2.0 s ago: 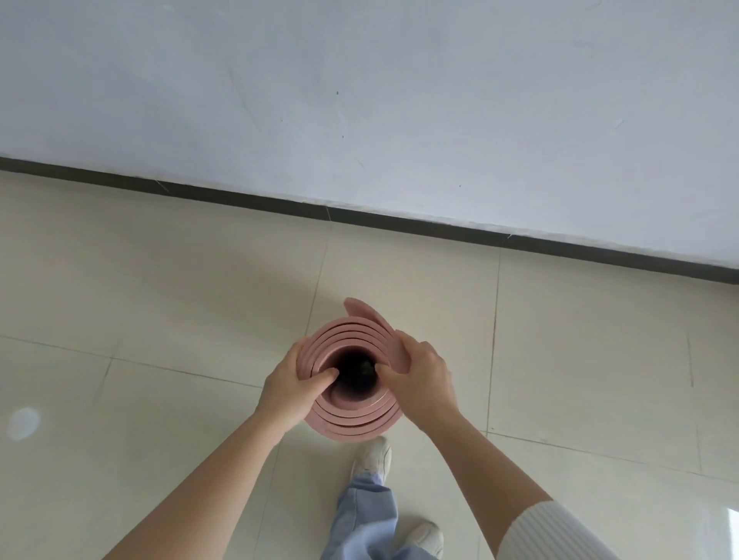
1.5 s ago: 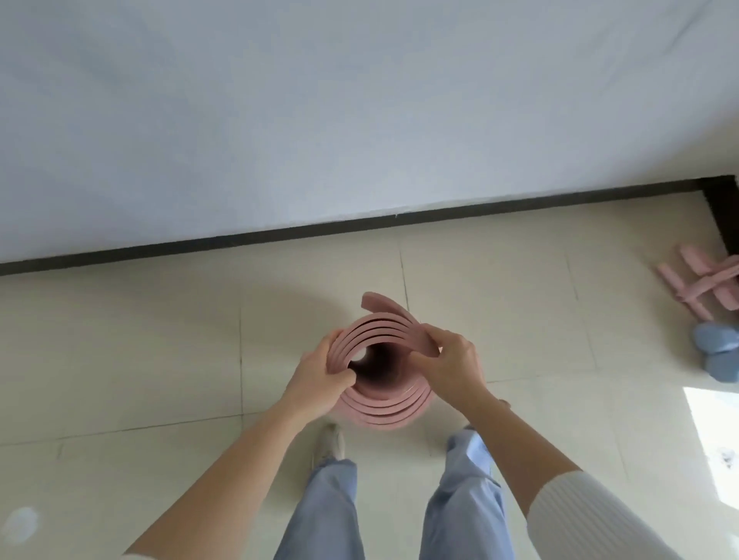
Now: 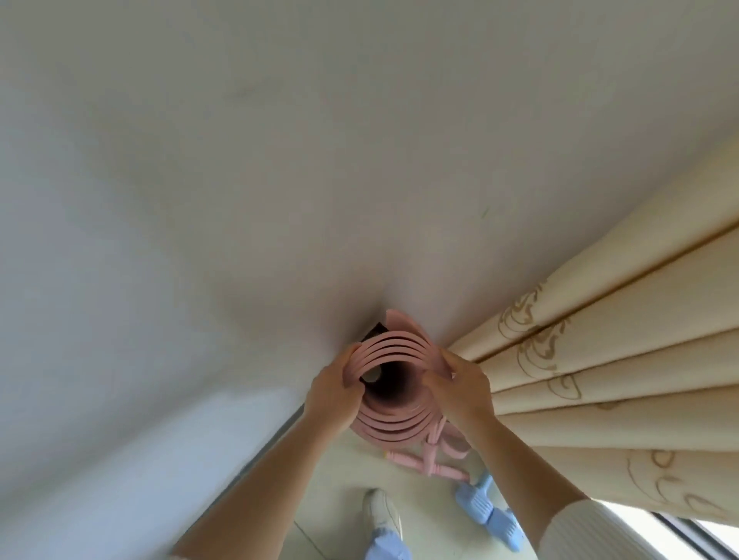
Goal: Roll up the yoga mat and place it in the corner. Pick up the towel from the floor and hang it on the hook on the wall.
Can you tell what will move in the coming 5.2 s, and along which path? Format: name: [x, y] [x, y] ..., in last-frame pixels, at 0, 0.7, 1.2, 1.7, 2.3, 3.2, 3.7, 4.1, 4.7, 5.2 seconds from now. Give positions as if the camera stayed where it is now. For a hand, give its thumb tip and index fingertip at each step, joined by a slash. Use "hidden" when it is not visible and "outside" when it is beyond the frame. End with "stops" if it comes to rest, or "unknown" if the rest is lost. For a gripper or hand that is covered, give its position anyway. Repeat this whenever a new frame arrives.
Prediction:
rolled pink yoga mat: [396, 383] [388, 334] [392, 333] [398, 324] stops
left hand: [356, 383]/[365, 345] [380, 316]/[365, 299] [356, 354]/[346, 324] outside unknown
right hand: [425, 372]/[421, 353] [417, 305]/[421, 305] [405, 328]/[406, 308] outside/[199, 555] unknown

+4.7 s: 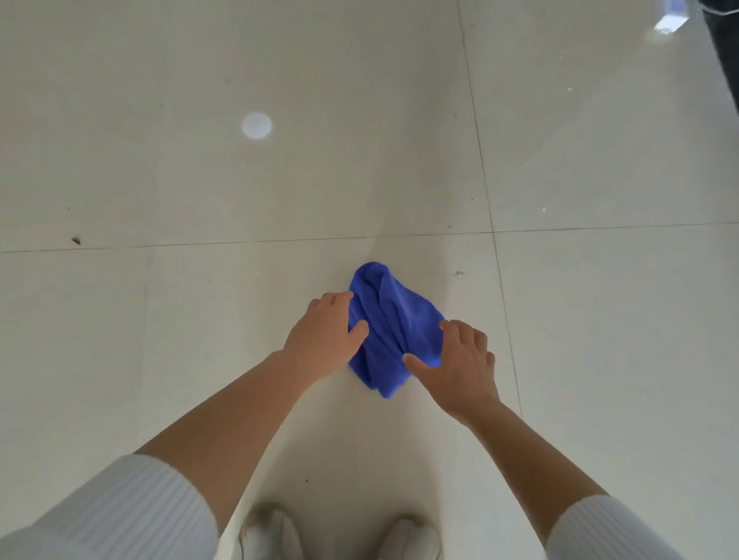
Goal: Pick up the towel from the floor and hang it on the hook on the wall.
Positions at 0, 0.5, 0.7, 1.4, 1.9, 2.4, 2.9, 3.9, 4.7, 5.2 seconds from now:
blue towel: [393, 327] [469, 333] hidden hidden hidden hidden hidden hidden hidden hidden
left hand: [361, 318]/[353, 296] [428, 281]/[403, 293] unknown
right hand: [411, 353]/[438, 324] [542, 369]/[542, 372] unknown

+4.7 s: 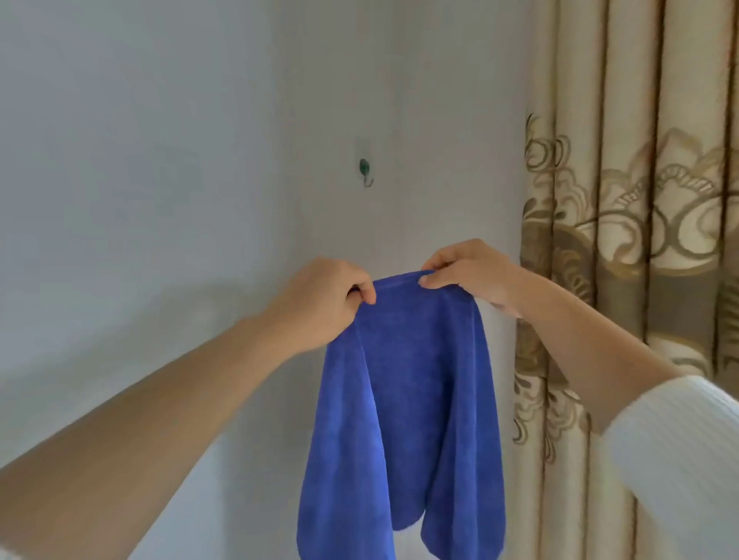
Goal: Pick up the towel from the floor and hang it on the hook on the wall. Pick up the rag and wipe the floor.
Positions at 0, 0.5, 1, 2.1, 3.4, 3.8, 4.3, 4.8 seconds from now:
blue towel: [404, 410] [403, 285] [391, 275] [373, 346] hidden hidden hidden hidden
left hand: [350, 287]/[372, 298] [345, 193]/[367, 186] [355, 192]/[354, 190] outside/[7, 340] unknown
right hand: [422, 284]/[417, 282] [407, 191]/[396, 194] [382, 189]/[373, 188] [152, 341]/[129, 316] unknown

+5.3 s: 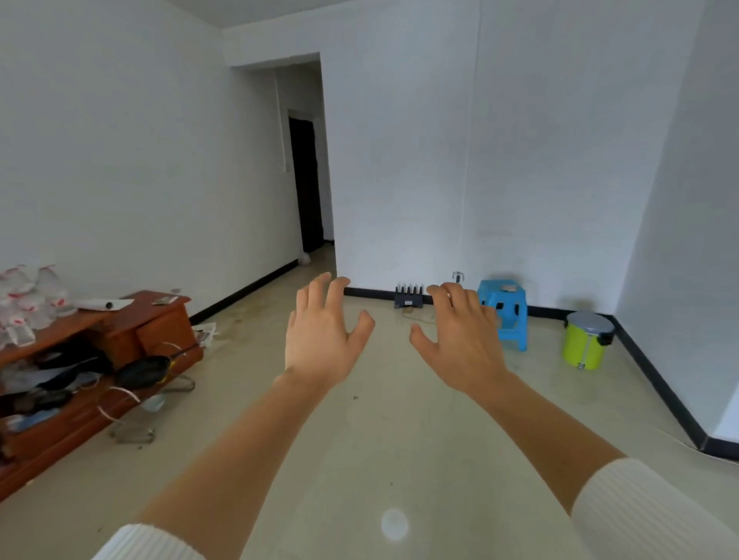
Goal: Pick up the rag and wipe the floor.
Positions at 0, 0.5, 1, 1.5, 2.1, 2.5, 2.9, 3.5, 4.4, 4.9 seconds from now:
small grey-beige rag: [508, 289] [508, 289] [508, 289] [508, 289] [508, 289] [508, 289] [506, 292] [494, 272] [465, 274] [502, 332]
left hand: [365, 313]/[346, 285] [438, 244]/[427, 232] [462, 226]/[456, 220] [490, 236]/[484, 234] [496, 263]/[491, 262] [496, 283]/[491, 281] [498, 295]/[490, 293] [485, 275]/[479, 271] [478, 276]/[466, 274] [540, 333]/[535, 334]
right hand: [418, 328]/[433, 302] [466, 247]/[472, 233] [480, 232]/[487, 223] [507, 241]/[513, 237] [511, 261]/[515, 260] [510, 281]/[512, 281] [507, 288]/[510, 285] [497, 270]/[497, 267] [469, 268]/[469, 263] [509, 316]/[504, 317]

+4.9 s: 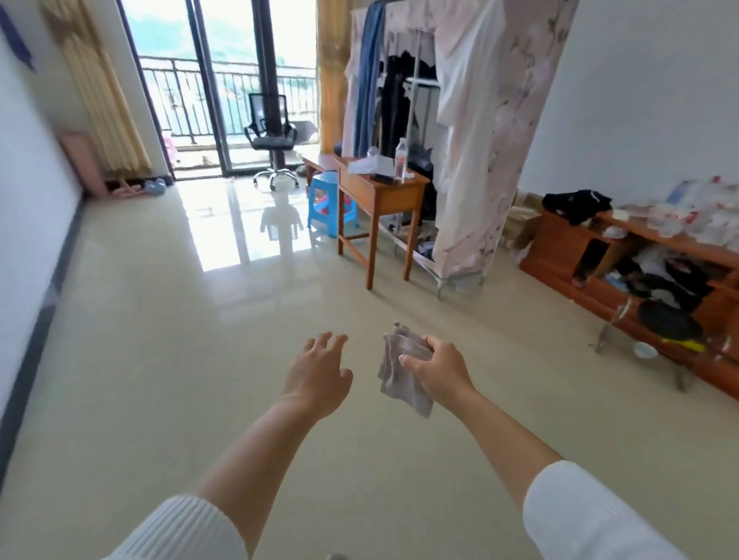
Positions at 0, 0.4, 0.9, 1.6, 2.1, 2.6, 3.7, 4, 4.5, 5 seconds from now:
small grey-beige rag: [403, 369] [273, 240] [198, 185] [205, 147] [192, 135] [197, 131] [145, 182] [142, 213] [135, 221] [112, 223]
left hand: [346, 364]/[343, 328] [222, 236]/[209, 218] [164, 182]/[155, 175] [166, 148]/[160, 143] [168, 138]/[163, 135] [175, 138]/[167, 137] [140, 191]/[132, 194] [141, 223]/[132, 225] [137, 229]/[130, 236] [136, 231]/[128, 238]
right hand: [404, 357]/[410, 356] [272, 231]/[275, 218] [197, 173]/[198, 166] [205, 139]/[204, 138] [192, 129]/[192, 128] [198, 127]/[198, 125] [139, 180]/[143, 181] [138, 210]/[136, 210] [139, 220]/[132, 222] [115, 222]/[109, 223]

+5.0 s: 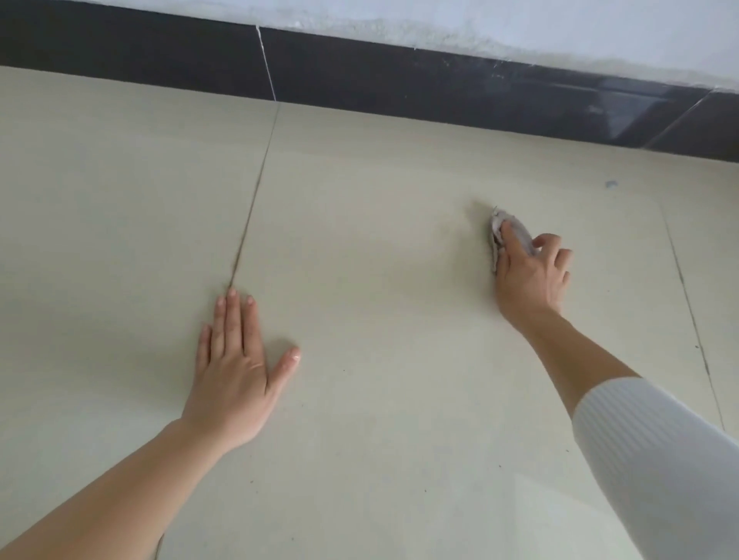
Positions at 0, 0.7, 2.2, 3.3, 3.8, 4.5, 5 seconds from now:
small grey-beige rag: [509, 237] [467, 215] [439, 475] [267, 455] [411, 326] outside [340, 297]
left hand: [292, 348]/[244, 298] [289, 346]/[244, 292] [277, 469]/[259, 395] [151, 523]/[132, 448] [149, 517]/[127, 439] [80, 541]/[86, 453] [63, 396]/[32, 337]
right hand: [505, 251]/[506, 225] [472, 234]/[464, 203] [484, 499]/[445, 461] [317, 494]/[281, 443] [439, 363]/[417, 311] outside [358, 338]/[347, 290]

